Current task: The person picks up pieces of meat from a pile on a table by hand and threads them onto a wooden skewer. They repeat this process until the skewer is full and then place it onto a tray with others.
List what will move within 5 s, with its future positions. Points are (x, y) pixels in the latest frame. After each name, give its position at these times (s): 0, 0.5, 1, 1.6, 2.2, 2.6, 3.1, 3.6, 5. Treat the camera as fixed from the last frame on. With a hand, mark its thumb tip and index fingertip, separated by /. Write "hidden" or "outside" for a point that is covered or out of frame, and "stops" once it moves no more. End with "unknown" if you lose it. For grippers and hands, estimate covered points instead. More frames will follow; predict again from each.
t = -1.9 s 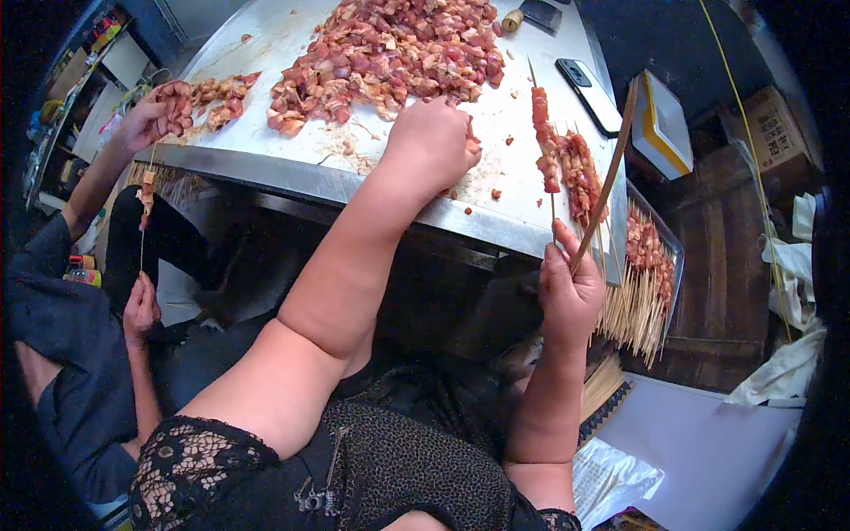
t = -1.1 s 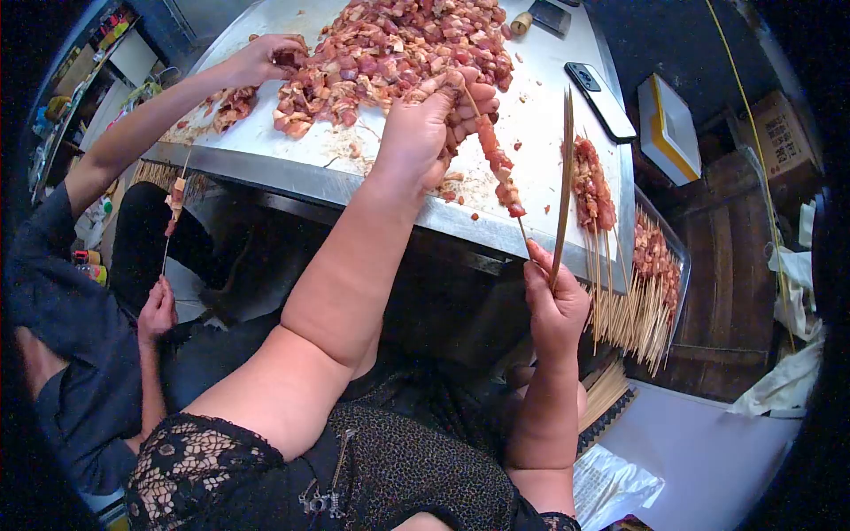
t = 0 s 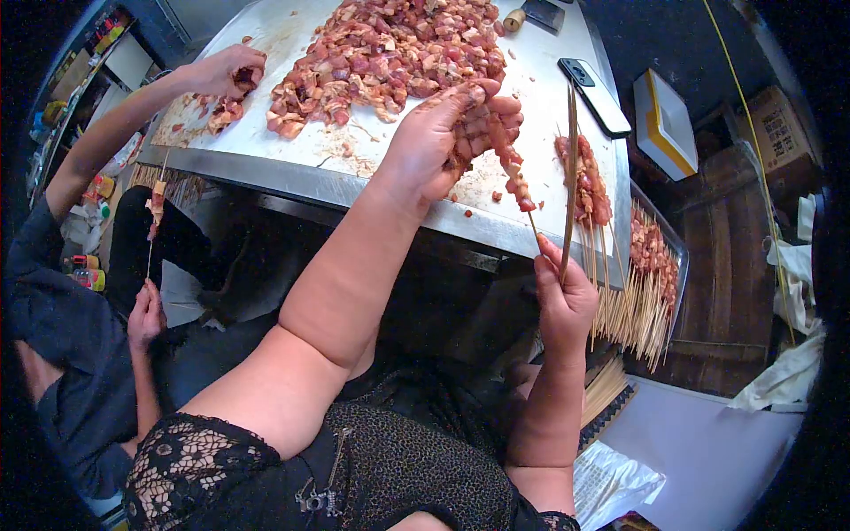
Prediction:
wooden skewer with meat: (513, 169) (517, 165) (516, 168) (506, 166) (624, 149) (595, 188) hidden hidden hidden
bundle of bare wooden skewers: (571, 186) (584, 181) (571, 183) (558, 179) (670, 193) (664, 191) (566, 158) (561, 175) (558, 184)
wooden skewer: hidden hidden hidden hidden hidden hidden (534, 152) (509, 164) (501, 175)
chunk of raw meat: (482, 92) (493, 110) (503, 110) (497, 111) (624, 93) hidden hidden hidden hidden
chunk of raw meat: hidden hidden hidden hidden hidden (450, 122) (457, 90) (461, 85) (470, 103)
left hand: (467, 86)/(491, 88) (485, 98)/(514, 106) (500, 107)/(523, 123) (500, 104)/(525, 121) (465, 80)/(460, 56) (439, 137)/(451, 127) (451, 87)/(474, 87) (453, 75)/(480, 82) (460, 91)/(495, 106)
right hand: (540, 261)/(542, 242) (537, 259)/(536, 235) (536, 258)/(536, 236) (520, 256)/(518, 234) (608, 265)/(617, 239) (635, 268)/(646, 241) (544, 236)/(523, 243) (532, 248)/(531, 228) (527, 259)/(525, 240)

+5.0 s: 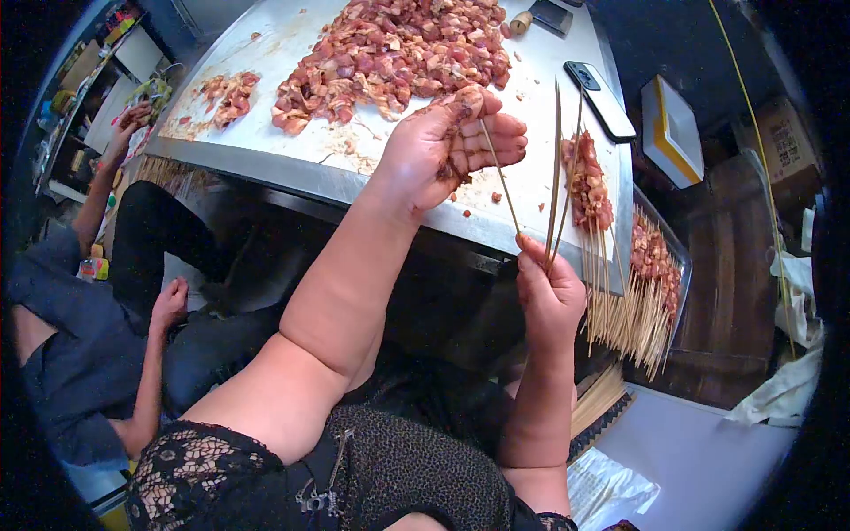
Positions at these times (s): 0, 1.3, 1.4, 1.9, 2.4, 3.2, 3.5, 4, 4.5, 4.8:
bundle of bare wooden skewers: (558, 186) (560, 189) (560, 191) (554, 185) (572, 189) (613, 199) (619, 209) (609, 220) (598, 230) (604, 232)
wooden skewer: (501, 175) (502, 182) (500, 181) (495, 175) (507, 175) (565, 151) (579, 160) (570, 180) (560, 199) (568, 201)
chunk of raw meat: (469, 102) (476, 114) (475, 113) (473, 106) (494, 120) (564, 168) (577, 178) (569, 195) (560, 213) (566, 217)
left hand: (460, 91)/(494, 106) (465, 107)/(494, 115) (464, 102)/(491, 113) (459, 97)/(487, 111) (480, 110)/(504, 125) (499, 97)/(492, 87) (478, 83)/(472, 66) (469, 139)/(472, 121) (468, 134)/(476, 126) (478, 122)/(474, 116)
right hand: (524, 260)/(523, 241) (522, 264)/(521, 247) (518, 264)/(513, 246) (510, 258)/(511, 238) (517, 252)/(512, 233) (558, 244)/(551, 222) (567, 255)/(562, 232) unknown

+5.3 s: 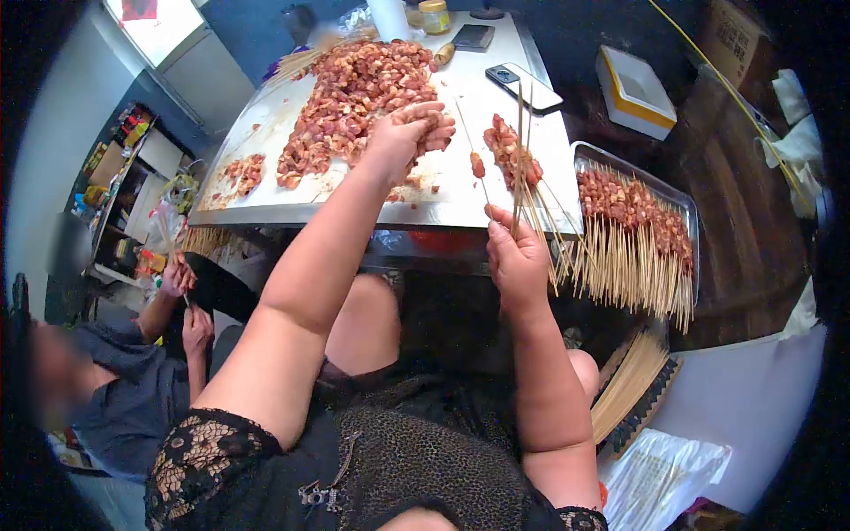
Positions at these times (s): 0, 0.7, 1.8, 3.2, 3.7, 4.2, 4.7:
bundle of bare wooden skewers: (519, 170) (470, 157) (478, 163) (474, 166) (495, 151) (515, 150) (489, 151)
wooden skewer: (474, 154) (427, 165) (440, 166) (435, 169) (451, 146) (466, 139) (442, 148)
chunk of raw meat: (478, 165) (439, 179) (450, 180) (444, 182) (459, 171) (475, 161) (452, 166)
pale fatty meat chunk: (433, 121) (377, 125) (398, 126) (383, 125) (431, 145) (469, 149) (445, 157)
left hand: (433, 118)/(442, 108) (371, 120)/(390, 114) (390, 123)/(409, 115) (372, 121)/(390, 120) (426, 134)/(450, 140) (375, 146)/(374, 138) (376, 116)/(390, 109)
right hand: (495, 224)/(489, 209) (467, 223)/(465, 210) (474, 222)/(473, 209) (466, 227)/(468, 215) (473, 213)/(473, 202) (482, 212)/(484, 200) (467, 214)/(467, 201)

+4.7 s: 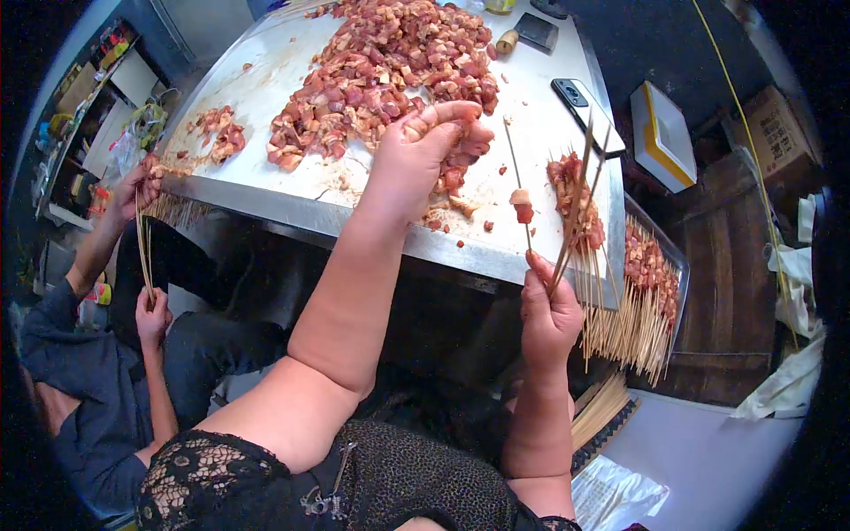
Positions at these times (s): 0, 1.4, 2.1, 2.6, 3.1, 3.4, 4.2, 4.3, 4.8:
bundle of bare wooden skewers: (576, 212) (557, 209) (608, 221) (604, 217) (596, 214) (603, 217) (590, 216) (596, 214) (557, 207)
wooden skewer: (518, 185) (509, 194) (552, 183) (546, 179) (537, 183) (544, 188) (535, 184) (539, 183) (507, 188)
chunk of raw meat: (525, 212) (517, 218) (554, 216) (549, 213) (541, 218) (548, 220) (540, 215) (543, 215) (515, 217)
pale fatty meat chunk: (519, 198) (512, 205) (552, 203) (545, 200) (538, 205) (545, 207) (536, 203) (539, 202) (510, 207)
chunk of raw meat: (475, 130) (488, 144) (553, 186) (547, 181) (537, 185) (544, 188) (535, 185) (539, 184) (507, 190)
chunk of raw meat: hidden hidden hidden hidden hidden hidden (478, 208) (492, 179) (448, 118)
left hand: (457, 120)/(475, 115) (483, 136)/(507, 139) (413, 142)/(410, 129) (441, 187)/(430, 171) (467, 153)/(476, 122) (456, 216)/(453, 202) (461, 210)/(456, 203) (480, 189)/(476, 187) (446, 121)/(461, 118)
right hand: (530, 279)/(532, 260) (534, 277)/(535, 258) (552, 280)/(554, 262) (548, 276)/(550, 257) (542, 283)/(543, 264) (549, 285)/(550, 266) (544, 280)/(545, 261) (546, 279)/(547, 260) (530, 280)/(530, 261)

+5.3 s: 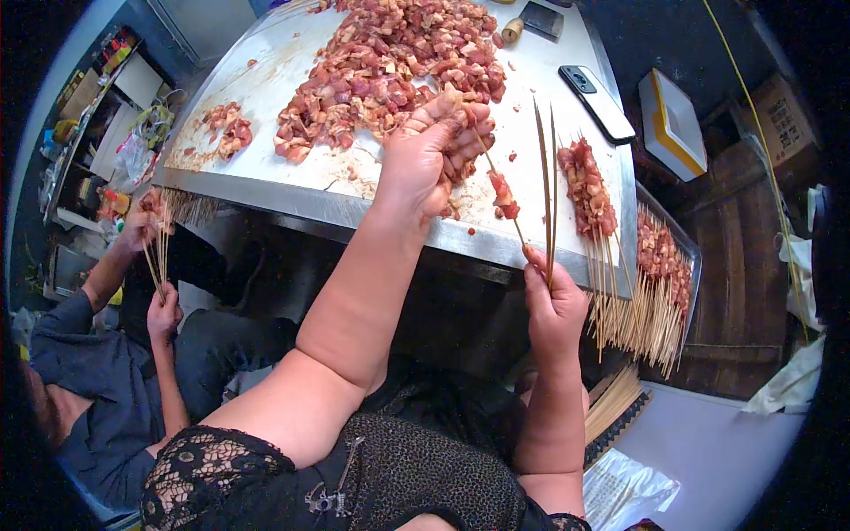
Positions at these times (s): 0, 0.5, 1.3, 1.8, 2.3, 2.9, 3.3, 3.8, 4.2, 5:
bundle of bare wooden skewers: (549, 196) (560, 196) (558, 196) (562, 195) (555, 198) (543, 195) (586, 200) (611, 204) (611, 201) (600, 202)
wooden skewer: (498, 182) (511, 185) (509, 188) (507, 186) (495, 189) (512, 193) (527, 170) (551, 162) (553, 161) (539, 168)
chunk of raw meat: (509, 210) (520, 211) (520, 213) (515, 211) (501, 208) (522, 208) (536, 207) (553, 207) (554, 205) (545, 211)
pale fatty meat chunk: (503, 200) (515, 200) (514, 204) (509, 201) hidden hidden hidden (552, 194) (553, 192) (542, 199)
chunk of raw meat: (498, 185) (512, 186) (509, 189) (507, 186) hidden hidden hidden (553, 180) (553, 178) (541, 185)
chunk of raw meat: (462, 112) (488, 133) (477, 125) (480, 127) (473, 129) (500, 153) (526, 157) (552, 157) (553, 155) (539, 163)
chunk of raw meat: hidden hidden hidden hidden hidden hidden hidden hidden (467, 106) (444, 109)
left hand: (458, 111)/(463, 102) (484, 124)/(494, 114) (464, 114)/(490, 115) (463, 114)/(496, 121) (422, 100)/(470, 132) (479, 139)/(510, 146) (523, 151)/(560, 171) (467, 147)/(457, 133) (463, 134)/(473, 104) (452, 106)/(470, 109)
right hand: (531, 269)/(530, 250) (539, 272)/(538, 254) (542, 268)/(541, 252) (531, 272)/(530, 252) (519, 270)/(519, 249) (529, 268)/(533, 244) (534, 268)/(530, 247) (551, 262)/(549, 241) (554, 261)/(551, 240) (548, 268)/(546, 245)

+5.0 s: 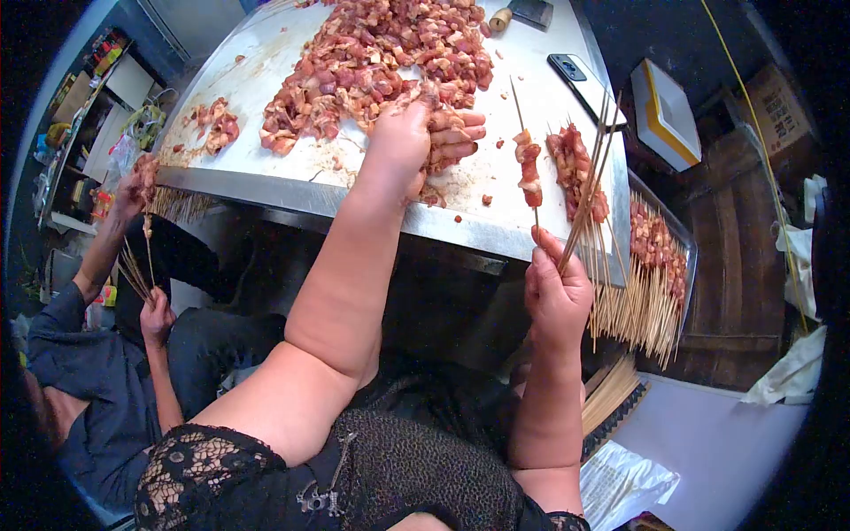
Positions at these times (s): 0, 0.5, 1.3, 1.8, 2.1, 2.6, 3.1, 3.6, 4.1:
bundle of bare wooden skewers: (590, 186) (552, 186) (549, 187) (549, 198) (567, 224) (550, 225) (550, 237) (602, 258) (578, 253)
wooden skewer: (526, 153) (487, 169) (489, 173) (491, 180) (499, 207) (479, 196) (483, 208) (537, 232) (501, 227)
chunk of raw meat: (533, 196) (504, 209) (506, 210) (512, 217) (516, 252) (492, 245) (493, 256) (538, 266) (515, 270)
pale fatty meat chunk: (530, 185) (497, 198) (498, 201) (503, 209) hidden hidden hidden hidden hidden
chunk of raw meat: (529, 170) (493, 185) (495, 188) (499, 194) hidden hidden hidden hidden hidden
chunk of raw meat: (526, 147) (486, 166) (487, 170) (490, 176) hidden hidden hidden hidden hidden
chunk of raw meat: (428, 96) (444, 99) (443, 96) (443, 93) (435, 107) (439, 101) (457, 120) (525, 176) (454, 130)
left hand: (435, 92)/(454, 95) (435, 89)/(434, 72) (437, 90)/(437, 74) (438, 87)/(438, 69) (436, 100)/(427, 75) (430, 101)/(431, 75) (432, 107)/(442, 85) (518, 159)/(525, 135) (428, 107)/(459, 95)
right hand: (537, 255)/(535, 232) (522, 264)/(519, 243) (526, 262)/(524, 243) (533, 273)/(531, 252) (536, 310)/(533, 286) (509, 308)/(502, 280) (511, 315)/(506, 290) (542, 327)/(531, 303) (531, 326)/(522, 299)

